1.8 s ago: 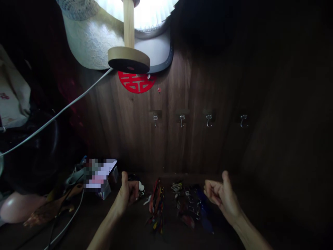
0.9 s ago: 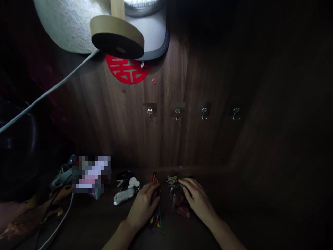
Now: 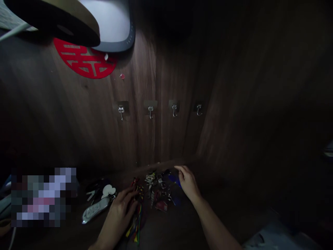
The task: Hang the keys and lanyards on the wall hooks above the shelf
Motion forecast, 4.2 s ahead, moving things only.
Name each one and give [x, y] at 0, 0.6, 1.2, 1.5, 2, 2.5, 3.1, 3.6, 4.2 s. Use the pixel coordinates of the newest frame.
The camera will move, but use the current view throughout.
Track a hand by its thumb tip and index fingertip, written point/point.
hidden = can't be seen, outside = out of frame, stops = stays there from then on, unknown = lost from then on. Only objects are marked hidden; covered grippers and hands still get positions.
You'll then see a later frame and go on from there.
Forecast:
black clip keychain with ring and key: hidden [173, 179] [179, 170] [185, 170] [164, 141] [152, 126] stops
right hand: [181, 172]/[174, 167] [173, 175]/[169, 175] [184, 165]/[186, 161] [188, 166]/[190, 160] [164, 133]/[162, 128] [152, 115]/[153, 116] [150, 124]/[152, 122] [154, 147]/[155, 146] [176, 168]/[174, 169]

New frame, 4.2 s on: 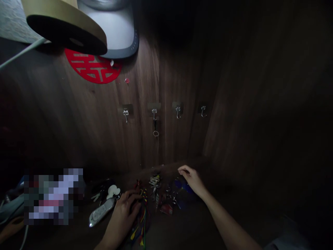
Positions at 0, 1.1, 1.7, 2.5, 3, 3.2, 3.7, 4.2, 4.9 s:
small blue key fob on ring: [178, 183] [178, 178] [181, 176] [181, 126] [176, 123] stops
right hand: [180, 171]/[178, 172] [179, 175]/[178, 177] [181, 169]/[180, 170] [184, 119]/[184, 121] [179, 116]/[179, 119] [178, 119]/[178, 121] [179, 135]/[177, 134] [180, 160]/[178, 160] [190, 171]/[186, 170]

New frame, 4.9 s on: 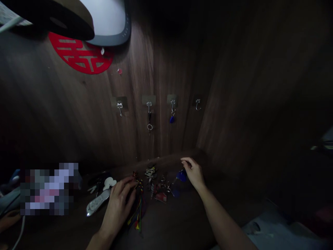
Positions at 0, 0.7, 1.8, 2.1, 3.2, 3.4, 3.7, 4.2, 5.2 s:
blue key fob with metal clasp: [174, 191] [174, 191] [165, 182] [159, 182] [148, 197] [149, 197] [159, 186] [180, 134] [173, 123]
left hand: [135, 192]/[140, 184] [153, 211]/[156, 205] [140, 192]/[141, 192] [144, 192]/[148, 190] [146, 190]/[146, 191] [147, 191]/[149, 193] [144, 188]/[146, 185] [146, 188]/[148, 187] [145, 189]/[147, 187]
right hand: [183, 161]/[180, 161] [175, 170]/[171, 172] [163, 172]/[164, 175] [161, 173]/[162, 174] [159, 182]/[155, 183] [151, 193]/[150, 192] [158, 175]/[156, 178] [178, 126]/[178, 129] [174, 121]/[175, 123]

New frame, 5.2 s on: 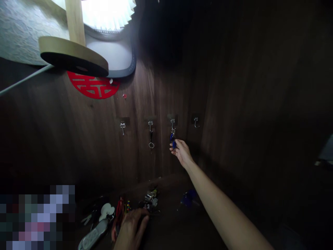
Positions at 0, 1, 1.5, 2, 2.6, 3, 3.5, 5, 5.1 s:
keys with clasp and red tag: hidden hidden [144, 213] [144, 213] [146, 220] [142, 217] [141, 221] [143, 214] [144, 215]
keys with large ring and red tag: hidden [141, 224] [141, 224] [141, 224] [146, 239] [137, 224] [142, 230] [146, 235] [146, 236]
bundle of multicolored lanyards: [120, 217] [120, 217] [128, 233] [115, 225] [109, 228] stops
left hand: [147, 218]/[149, 215] [138, 214]/[141, 211] [129, 215]/[133, 212] [119, 222]/[126, 216] [140, 221]/[143, 226] [130, 209]/[131, 213] [134, 211]/[134, 214] [134, 214]/[136, 210] [136, 216]/[139, 212]
right hand: [175, 140]/[176, 141] [165, 189]/[162, 189] [161, 202]/[153, 203] [168, 195]/[162, 195] [163, 198]/[156, 202] [155, 206]/[149, 211] [148, 221]/[138, 214] [146, 223]/[140, 209] [144, 227]/[138, 206]

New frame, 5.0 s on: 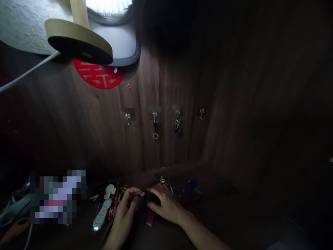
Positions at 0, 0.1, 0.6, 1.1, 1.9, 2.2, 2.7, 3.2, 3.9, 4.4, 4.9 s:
keys with clasp and red tag: [147, 197] [148, 198] [152, 193] [172, 183] [182, 181] [187, 155] [180, 137] [180, 141] [177, 140] stops
keys with large ring and red tag: [150, 214] [150, 215] [155, 211] [155, 211] [155, 211] [155, 211] [155, 211] [155, 211] [155, 211] [155, 211] [160, 203]
left hand: [139, 196]/[141, 193] [141, 198]/[144, 195] [138, 195]/[140, 193] [148, 201]/[149, 201] [147, 203]/[150, 206] [147, 203]/[151, 205] [146, 204]/[150, 206] [146, 205]/[150, 208] [145, 203]/[148, 204] [149, 211]/[154, 200] [150, 212]/[156, 210]
right hand: [150, 205]/[144, 193] [148, 208]/[143, 191] [157, 187]/[152, 185] [174, 171]/[173, 173] [182, 160]/[179, 161] [184, 142]/[183, 139] [176, 123]/[176, 126] [179, 135]/[177, 137] [175, 170]/[173, 168] [166, 190]/[161, 193] [170, 200]/[163, 202]

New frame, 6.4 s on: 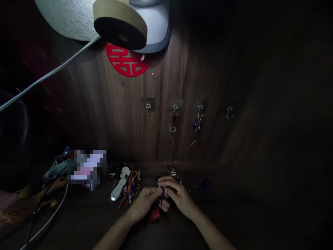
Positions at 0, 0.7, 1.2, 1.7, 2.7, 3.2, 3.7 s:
keys with large ring and red tag: [159, 202] [163, 192] [178, 187] [207, 148] [204, 130] stops
left hand: [163, 188]/[168, 199] [166, 193]/[166, 199] [166, 193]/[167, 192] [172, 202]/[170, 203] [172, 201]/[169, 205] [171, 202]/[171, 207] [164, 195]/[166, 199]
right hand: [165, 187]/[158, 185] [170, 181]/[167, 181] [184, 172]/[182, 172] [206, 135]/[205, 137] [204, 128]/[202, 125] [194, 159]/[192, 157] [192, 168]/[189, 167]

